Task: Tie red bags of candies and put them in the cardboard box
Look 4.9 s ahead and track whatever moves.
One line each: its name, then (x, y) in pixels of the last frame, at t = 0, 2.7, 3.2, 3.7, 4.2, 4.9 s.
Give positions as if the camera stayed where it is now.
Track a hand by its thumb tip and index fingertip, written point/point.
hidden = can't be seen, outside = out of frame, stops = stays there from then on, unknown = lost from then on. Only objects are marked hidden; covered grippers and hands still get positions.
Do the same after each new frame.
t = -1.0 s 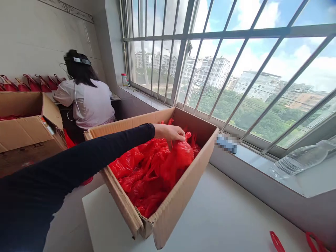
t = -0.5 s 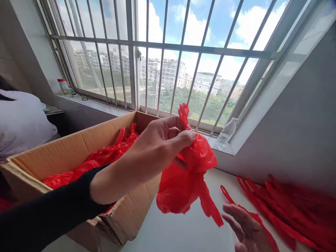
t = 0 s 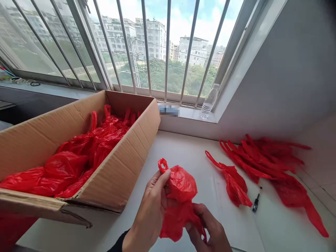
red plastic candy bag: (178, 200) (105, 156) hidden hidden hidden hidden
red plastic candy bag: (235, 183) (235, 183) (235, 183) (259, 157) (301, 176) outside
left hand: (172, 170)/(173, 178) (122, 140)/(121, 139) unknown

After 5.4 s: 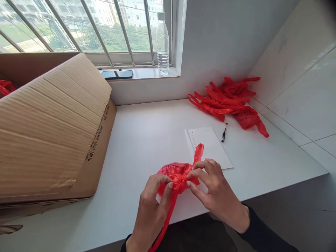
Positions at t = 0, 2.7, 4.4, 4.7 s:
red plastic candy bag: (177, 178) (173, 183) (166, 180) (158, 176)
right hand: (193, 182)/(190, 180) (192, 201)/(174, 185) (171, 185)/(170, 193) (192, 184)/(176, 179)

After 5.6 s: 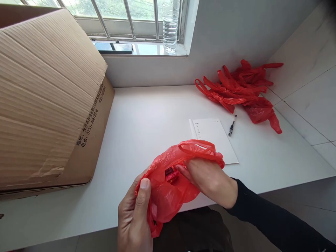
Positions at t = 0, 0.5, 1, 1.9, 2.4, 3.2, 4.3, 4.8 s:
red plastic candy bag: (174, 181) (174, 182) (170, 186) (173, 183) (172, 185) (176, 181) (176, 185) (176, 186)
left hand: (150, 177)/(156, 169) (150, 179)/(154, 169) (144, 183)/(144, 172) (147, 182)/(150, 169) (145, 182)/(147, 171) (146, 181)/(149, 174) (153, 181)/(158, 178) (152, 181)/(154, 179)
right hand: (181, 166)/(190, 179) (189, 169)/(182, 175) (170, 168)/(176, 173) (187, 170)/(180, 173) unknown

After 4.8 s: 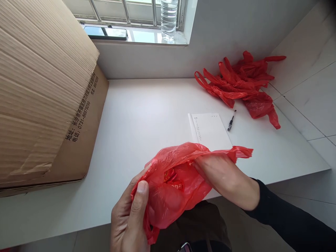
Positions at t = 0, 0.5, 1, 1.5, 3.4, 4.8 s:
left hand: (148, 179)/(151, 176) (150, 179)/(154, 176) (148, 178)/(149, 170) (147, 178)/(143, 168) unknown
right hand: (204, 167)/(193, 169) (191, 165)/(181, 171) (195, 182)/(184, 175) (184, 186)/(176, 177) (254, 150)/(249, 142) unknown

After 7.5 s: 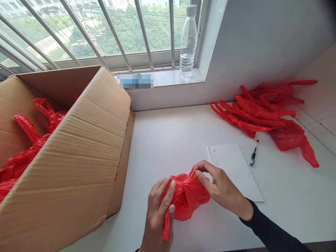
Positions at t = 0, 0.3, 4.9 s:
left hand: (166, 205)/(173, 185) (163, 210)/(166, 188) (173, 201)/(179, 186)
right hand: (197, 170)/(195, 175) (200, 167)/(200, 171) (223, 166)/(220, 166)

